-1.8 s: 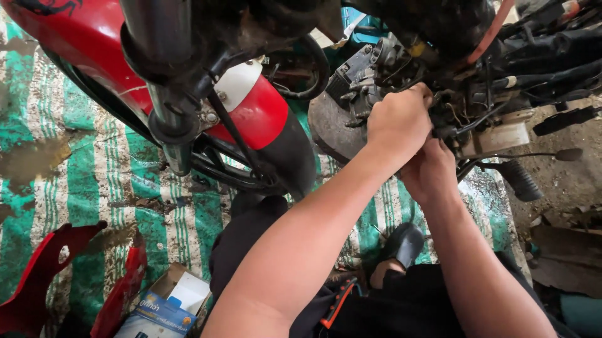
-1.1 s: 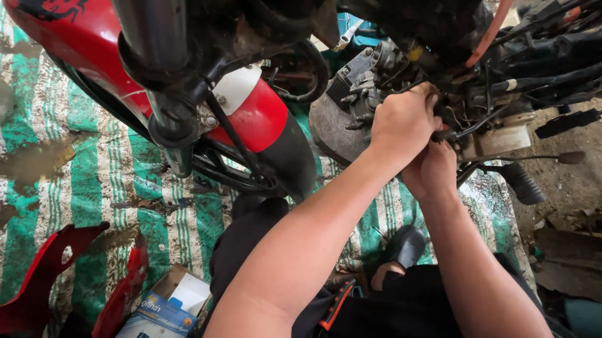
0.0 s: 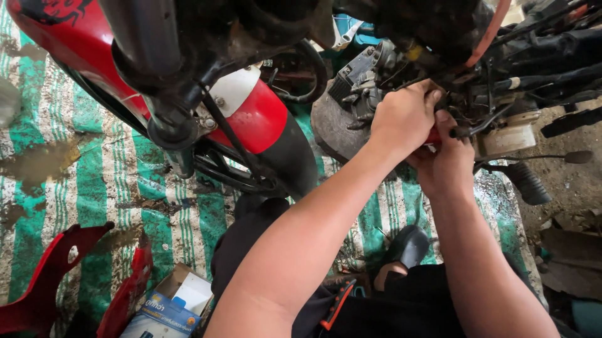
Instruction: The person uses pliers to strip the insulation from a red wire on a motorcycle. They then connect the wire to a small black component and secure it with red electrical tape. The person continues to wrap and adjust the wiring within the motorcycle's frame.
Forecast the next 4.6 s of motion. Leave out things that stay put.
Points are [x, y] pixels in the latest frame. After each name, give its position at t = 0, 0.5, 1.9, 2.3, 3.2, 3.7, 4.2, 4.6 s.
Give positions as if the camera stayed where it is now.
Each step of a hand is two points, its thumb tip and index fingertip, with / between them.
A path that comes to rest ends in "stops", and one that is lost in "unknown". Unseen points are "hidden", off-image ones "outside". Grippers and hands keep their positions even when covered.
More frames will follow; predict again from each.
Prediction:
round red and black motorcycle horn: [431, 138] [426, 139] [426, 135] [419, 134] [419, 134] [419, 131] [423, 133] [418, 144]
left hand: [437, 95]/[437, 94] [416, 91]/[416, 101] [421, 93]/[419, 97] [403, 95]/[402, 92] [405, 98]/[402, 96] [403, 97]/[400, 94] [412, 93]/[413, 90] [420, 108]/[410, 108]
right hand: [445, 112]/[443, 114] [440, 114]/[436, 118] [433, 108]/[429, 124] [435, 109]/[432, 125] [439, 109]/[434, 126] [435, 110]/[433, 127] [426, 113]/[431, 129] [426, 119]/[430, 130]

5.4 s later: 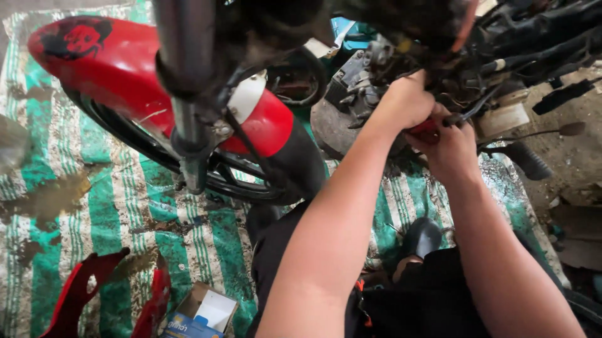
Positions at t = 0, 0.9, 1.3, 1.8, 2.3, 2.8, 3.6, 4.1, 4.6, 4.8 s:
round red and black motorcycle horn: [423, 127] [435, 123] [438, 126] [433, 136] [440, 141] stops
left hand: [429, 98]/[427, 90] [447, 109]/[441, 79] [425, 93]/[434, 71] [415, 94]/[429, 87] [430, 86]/[440, 79] [430, 79]/[433, 72] [432, 79]/[434, 77] [425, 79]/[432, 79] stops
right hand: [431, 103]/[428, 105] [447, 109]/[435, 107] [440, 122]/[434, 110] [449, 144]/[433, 117] [456, 148]/[444, 119] [458, 151]/[445, 122] [453, 148]/[438, 127] stops

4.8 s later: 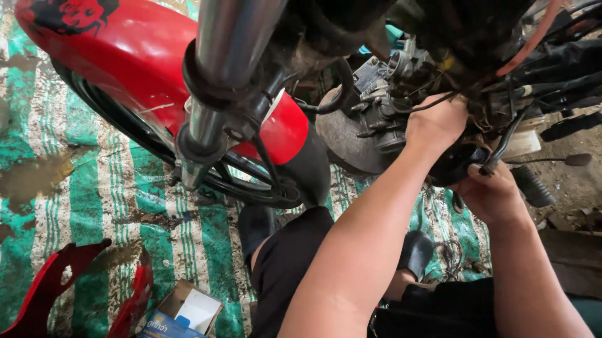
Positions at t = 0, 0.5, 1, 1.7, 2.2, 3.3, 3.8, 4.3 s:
round red and black motorcycle horn: [457, 164] [457, 163] [457, 162] [457, 162] [458, 161] [438, 164] [413, 162] [425, 161]
left hand: [459, 97]/[458, 101] [453, 97]/[454, 104] [452, 94]/[454, 94] [455, 90]/[453, 93] [453, 95]/[450, 90] [410, 106]/[404, 107] [364, 97]/[361, 106] [391, 96]/[389, 105]
right hand: [475, 171]/[458, 153] [475, 171]/[458, 154] [477, 171]/[459, 152] [476, 169]/[461, 153] [476, 168]/[461, 151] [445, 182]/[478, 142] [454, 194]/[477, 124] [455, 189]/[485, 116]

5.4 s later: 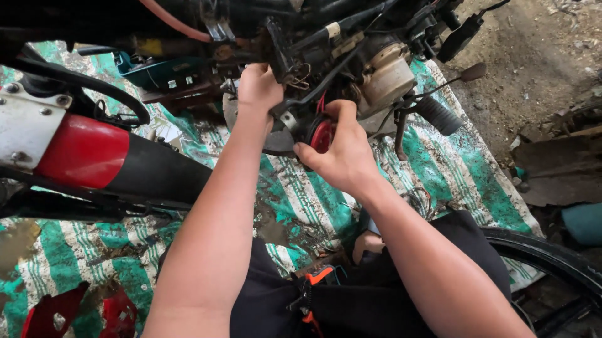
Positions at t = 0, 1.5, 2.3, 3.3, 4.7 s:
round red and black motorcycle horn: [319, 134] [300, 122] [299, 124] [312, 129] [317, 131]
left hand: [278, 63]/[285, 68] [275, 61]/[286, 73] [272, 67]/[278, 69] [282, 64]/[291, 64] [293, 67]/[300, 54]
right hand: [301, 150]/[330, 109] [290, 140]/[303, 64] [289, 143]/[292, 65] [304, 150]/[302, 79] [311, 152]/[307, 76]

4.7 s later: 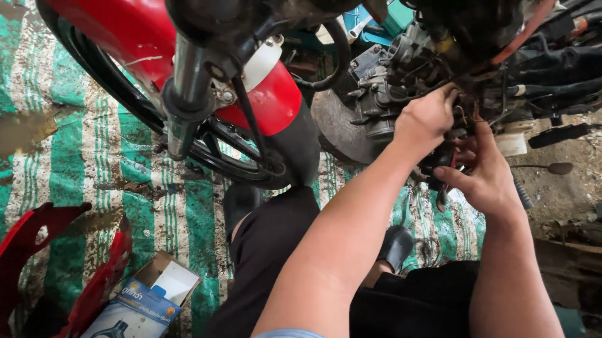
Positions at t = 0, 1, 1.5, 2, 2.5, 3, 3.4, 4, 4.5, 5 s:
round red and black motorcycle horn: [445, 160] [444, 159] [446, 162] [446, 161] [449, 161] [438, 153] [436, 145] [443, 145] [450, 147] [452, 141]
left hand: [453, 98]/[454, 89] [456, 97]/[455, 86] [457, 96]/[453, 91] [454, 102]/[457, 90] [452, 97]/[449, 91] [430, 101]/[428, 104] [438, 107]/[447, 108] [450, 99]/[455, 100] [458, 95]/[458, 101] [449, 95]/[443, 101]
right hand: [442, 176]/[471, 112] [448, 175]/[474, 107] [447, 177]/[474, 109] [448, 178]/[473, 114] [451, 178]/[468, 120] [452, 154]/[477, 150] [448, 121]/[463, 135] [451, 113]/[466, 129] [459, 124]/[475, 137] [457, 141]/[498, 128]

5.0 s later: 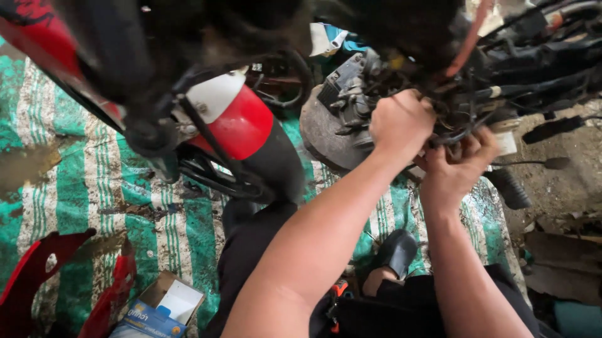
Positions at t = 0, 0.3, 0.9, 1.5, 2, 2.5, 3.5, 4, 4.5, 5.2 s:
round red and black motorcycle horn: [431, 147] [429, 146] [417, 148] [416, 150] [414, 148] stops
left hand: [423, 102]/[419, 108] [419, 106]/[417, 114] [411, 104]/[408, 117] [399, 103]/[398, 124] [398, 103]/[395, 120] [399, 104]/[397, 118] [397, 106]/[394, 121] [396, 107]/[393, 123] [391, 107]/[390, 124] [388, 112]/[380, 125]
right hand: [436, 148]/[475, 132] [431, 144]/[458, 121] [418, 140]/[452, 118] [416, 142]/[445, 118] [417, 142]/[442, 118] [416, 144]/[442, 118] [417, 146]/[441, 119] stops

